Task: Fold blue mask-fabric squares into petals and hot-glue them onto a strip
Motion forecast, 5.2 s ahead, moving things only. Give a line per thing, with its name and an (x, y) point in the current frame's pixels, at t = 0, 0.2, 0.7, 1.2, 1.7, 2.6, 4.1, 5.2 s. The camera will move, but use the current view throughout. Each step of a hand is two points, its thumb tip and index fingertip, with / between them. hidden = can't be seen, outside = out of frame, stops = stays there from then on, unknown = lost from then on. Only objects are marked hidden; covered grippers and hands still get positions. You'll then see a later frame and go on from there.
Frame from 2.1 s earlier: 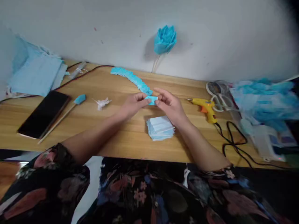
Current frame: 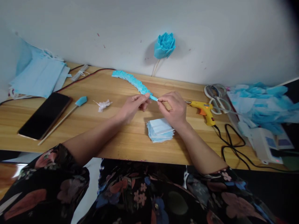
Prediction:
left hand: (151, 93)/(149, 103) (153, 96)/(145, 105) (152, 97)/(145, 104) (152, 98)/(146, 105) (151, 95)/(144, 103) (153, 104)/(156, 100) (149, 93)/(144, 96) (154, 102)/(149, 104)
right hand: (159, 101)/(157, 104) (159, 102)/(155, 103) (160, 96)/(159, 103) (158, 100)/(160, 105) (156, 102)/(158, 105) (158, 99)/(157, 101) (179, 86)/(178, 83) (155, 104)/(152, 92)

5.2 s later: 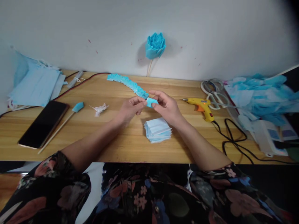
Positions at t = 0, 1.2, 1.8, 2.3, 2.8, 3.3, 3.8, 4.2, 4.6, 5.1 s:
folded blue fabric petal: (152, 103) (150, 102) (150, 103) (149, 100) (157, 95) (151, 105) stops
yellow hot glue gun: (202, 106) (202, 106) (202, 106) (202, 106) (202, 106) (202, 106) (202, 106) (200, 105) (228, 83) (186, 78)
left hand: (149, 103)/(144, 105) (147, 103)/(144, 104) (147, 103)/(144, 104) (146, 101)/(143, 103) (138, 92)/(138, 95) (137, 93)/(139, 96) (138, 95)/(140, 98) (138, 96)/(141, 99) (137, 101)/(141, 104) (136, 101)/(140, 103)
right hand: (151, 105)/(147, 93) (153, 102)/(148, 95) (153, 99)/(149, 93) (152, 99)/(152, 91) (161, 94)/(161, 92) (156, 99)/(154, 100) (217, 101)/(213, 102) (202, 113)/(204, 110) (210, 95)/(212, 90) (176, 89)/(176, 86)

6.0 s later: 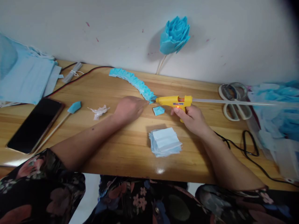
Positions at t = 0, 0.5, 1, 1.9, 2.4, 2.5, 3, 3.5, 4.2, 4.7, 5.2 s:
yellow hot glue gun: (177, 103) (175, 103) (174, 103) (178, 101) (184, 100) (183, 99) (179, 100) (176, 102) (175, 102) (174, 104) (178, 101)
right hand: (173, 107)/(172, 115) (171, 107)/(174, 116) (170, 107)/(176, 115) (172, 106)/(176, 111) (177, 103)/(174, 108) (179, 102)/(173, 108) (177, 104)/(171, 111) (173, 106)/(173, 116) (172, 106)/(178, 115) (171, 108)/(176, 115) (175, 105)/(179, 115)

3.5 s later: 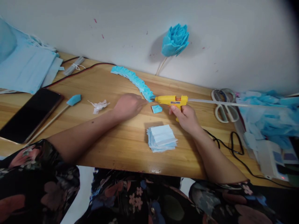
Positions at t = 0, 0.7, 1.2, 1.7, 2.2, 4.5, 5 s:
yellow hot glue gun: (173, 101) (173, 101) (172, 102) (176, 100) (174, 101) (180, 103) hidden
right hand: (171, 105)/(170, 114) (170, 105)/(174, 114) (169, 106)/(173, 114) (172, 104)/(175, 114) (170, 106)/(173, 111) (215, 110)/(213, 97) unknown

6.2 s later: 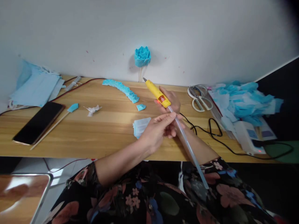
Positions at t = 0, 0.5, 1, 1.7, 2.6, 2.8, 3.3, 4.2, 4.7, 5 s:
yellow hot glue gun: (158, 95) (157, 95) (156, 94) (155, 92) (152, 94) (152, 94) (151, 94) (153, 94) (163, 86) (166, 86)
left hand: (177, 110)/(184, 119) (171, 105)/(181, 114) (167, 110)/(174, 115) (126, 102)/(133, 101) (127, 103)/(132, 104) (127, 103)/(132, 104) (128, 103)/(132, 104) (128, 103)/(132, 103) (128, 102)/(132, 103) (127, 102)/(133, 101)

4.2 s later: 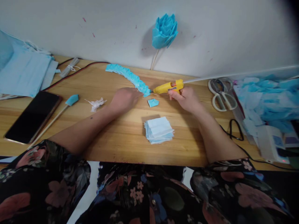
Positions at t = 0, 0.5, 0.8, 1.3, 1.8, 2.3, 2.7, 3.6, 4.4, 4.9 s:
folded blue fabric petal: (153, 103) (153, 103) (153, 103) (153, 103) (153, 103) (153, 103) (153, 103) (154, 102) (150, 96) (149, 95)
yellow hot glue gun: (170, 88) (186, 78) (191, 79) (189, 81) (187, 81) (183, 83) (182, 84) (179, 85) stops
right hand: (165, 91)/(171, 100) (191, 73)/(178, 83) (200, 72)/(184, 85) (196, 72)/(183, 86) (192, 74)/(185, 86) (184, 82)/(182, 86) unknown

